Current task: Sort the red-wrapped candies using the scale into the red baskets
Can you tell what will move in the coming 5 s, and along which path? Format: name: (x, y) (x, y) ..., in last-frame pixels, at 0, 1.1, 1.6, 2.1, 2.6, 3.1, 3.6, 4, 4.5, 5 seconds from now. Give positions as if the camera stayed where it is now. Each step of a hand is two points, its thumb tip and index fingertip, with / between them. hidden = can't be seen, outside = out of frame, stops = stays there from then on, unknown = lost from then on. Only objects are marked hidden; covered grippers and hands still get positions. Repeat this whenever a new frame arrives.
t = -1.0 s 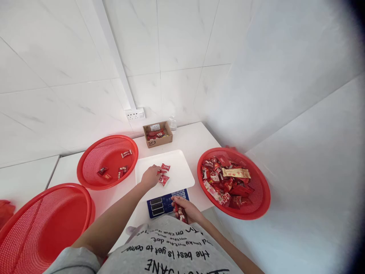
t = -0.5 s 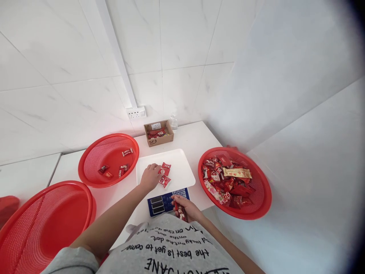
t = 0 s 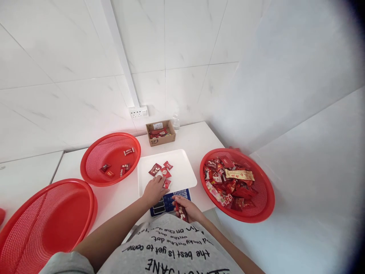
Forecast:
red plastic mesh basket: (111, 159) (111, 159) (105, 171) (99, 185) (39, 251) (26, 243) stops
red plastic mesh basket: (47, 226) (47, 226) (29, 220) (14, 215) (81, 168) (95, 164) (107, 160) stops
dark red candy packet: (182, 212) (192, 211) (186, 207) (186, 209) (185, 210) (184, 209) (186, 209) (190, 210) (194, 214) (195, 214)
left hand: (168, 189)/(167, 178) (114, 175)/(102, 168) unknown
right hand: (174, 196)/(174, 198) (186, 196)/(185, 196) (181, 194)/(180, 195) unknown

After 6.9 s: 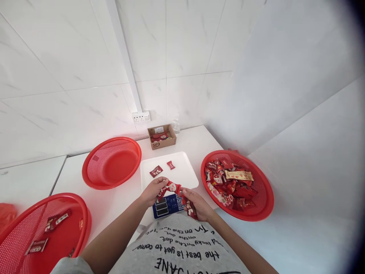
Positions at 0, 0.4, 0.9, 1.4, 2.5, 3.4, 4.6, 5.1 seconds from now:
small red candy: (171, 165) (171, 165) (171, 165) (171, 165) (171, 165) (171, 165) (162, 163) (163, 164)
red candy packet with round label: (174, 187) (176, 181) (177, 180) (176, 179) (173, 181) (170, 170) stops
red and white candy packet: (163, 190) (163, 190) (166, 187) (167, 188) (165, 189) (161, 183) (163, 179) (163, 179)
dark red candy packet: (190, 209) (188, 202) (188, 202) (188, 202) (185, 205) (212, 210) (222, 212) (221, 212)
left hand: (170, 179)/(169, 183) (162, 177)/(166, 181) (167, 180)/(166, 181) (170, 184)/(167, 181) (167, 184)/(165, 182) (165, 187)/(164, 177) (164, 165)/(163, 163) (164, 180)/(161, 166)
right hand: (182, 190)/(180, 191) (180, 184)/(181, 189) (181, 184)/(182, 188) (181, 184)/(181, 187) (177, 188)/(178, 192) (205, 191)/(206, 189) (215, 192)/(215, 191) (215, 192)/(215, 191)

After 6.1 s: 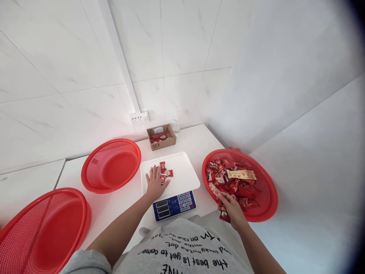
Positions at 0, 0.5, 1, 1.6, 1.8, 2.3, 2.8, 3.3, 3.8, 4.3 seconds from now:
dark red candy packet: hidden hidden hidden (121, 160) (110, 159) (109, 180) stops
small red candy: (163, 165) hidden hidden (124, 159) (114, 155) (121, 159) (128, 162) stops
red candy packet with round label: (168, 173) (169, 174) (169, 175) (127, 161) (115, 159) (120, 165) (124, 170) stops
dark red candy packet: (224, 213) (224, 214) (224, 213) (224, 214) (224, 213) (220, 208) (186, 199) (164, 173) stops
small orange-red candy: hidden hidden hidden hidden hidden hidden (195, 191) (197, 200) (184, 205) (159, 180)
left hand: (168, 179)/(160, 166) (172, 177)/(171, 169) (171, 177)/(168, 175) (130, 159)/(124, 161) (119, 157)/(112, 158) (140, 163)/(136, 159) (191, 201)/(188, 196) (172, 186)/(168, 182) (182, 199)/(183, 204) (166, 185)/(166, 186)
right hand: (217, 193)/(217, 193) (217, 194)/(217, 192) (217, 194)/(217, 193) (217, 193)/(217, 192) (217, 193)/(217, 193) (218, 189)/(217, 189) (195, 189)/(196, 185) (196, 201)/(198, 194) (183, 210)/(182, 194) (199, 205)/(198, 197)

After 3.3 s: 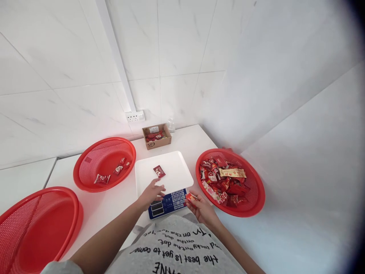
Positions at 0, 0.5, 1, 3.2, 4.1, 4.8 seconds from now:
small orange-red candy: (189, 196) (177, 201) (153, 177) (153, 177) (158, 176) (158, 175)
left hand: (166, 184)/(162, 180) (176, 196)/(176, 201) (160, 183)/(160, 184) (155, 179)/(157, 168) (156, 178)/(155, 168) (158, 176)/(157, 170)
right hand: (189, 197)/(191, 191) (176, 206)/(176, 192) (192, 201)/(191, 194) unknown

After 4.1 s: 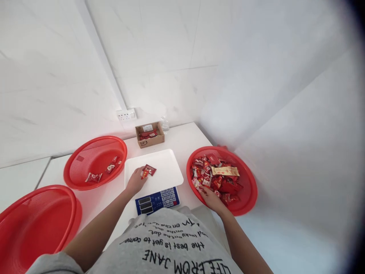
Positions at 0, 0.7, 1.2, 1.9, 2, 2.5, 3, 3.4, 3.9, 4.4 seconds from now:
long pink and white snack packet: (197, 184) (198, 184) (207, 178) (175, 183) (175, 184) (167, 184) (160, 178) (157, 172) stops
left hand: (145, 177)/(145, 167) (146, 175)/(146, 169) (155, 182)/(156, 177) (169, 187)/(166, 195) (168, 187)/(166, 195) (162, 183)/(164, 191) (153, 181)/(153, 189) (145, 181)/(142, 187) (148, 182)/(147, 176) (148, 183)/(147, 175)
right hand: (199, 190)/(198, 187) (200, 188)/(201, 183) (206, 179)/(205, 180) (182, 179)/(179, 185) (182, 179)/(181, 186) (176, 182)/(176, 190) (178, 184)/(177, 188) (187, 185)/(186, 187) (199, 185)/(197, 184) (202, 194)/(202, 183)

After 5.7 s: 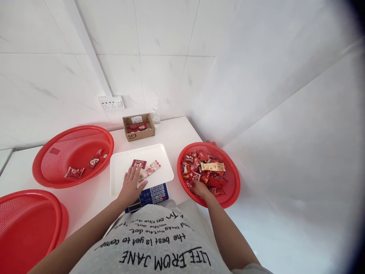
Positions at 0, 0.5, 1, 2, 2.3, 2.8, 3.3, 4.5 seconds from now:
red candy packet with white print: hidden (197, 176) (159, 186) (157, 191) (156, 192) (125, 169) (129, 169) (131, 167)
slim red candy: hidden hidden (171, 191) (170, 205) (169, 207) (172, 203) (172, 204) (192, 181)
left hand: (145, 180)/(141, 165) (150, 187)/(149, 174) (162, 183)/(163, 188) (163, 189)/(161, 194) (160, 186)/(160, 191) (129, 165)/(128, 168) (132, 172)/(128, 163) (136, 193)/(138, 186)
right hand: (190, 189)/(190, 186) (198, 173)/(199, 176) (163, 193)/(166, 187) (160, 195)/(163, 198) (159, 196)/(162, 200) (164, 190)/(165, 194) (165, 190)/(165, 194) (187, 187)/(192, 175)

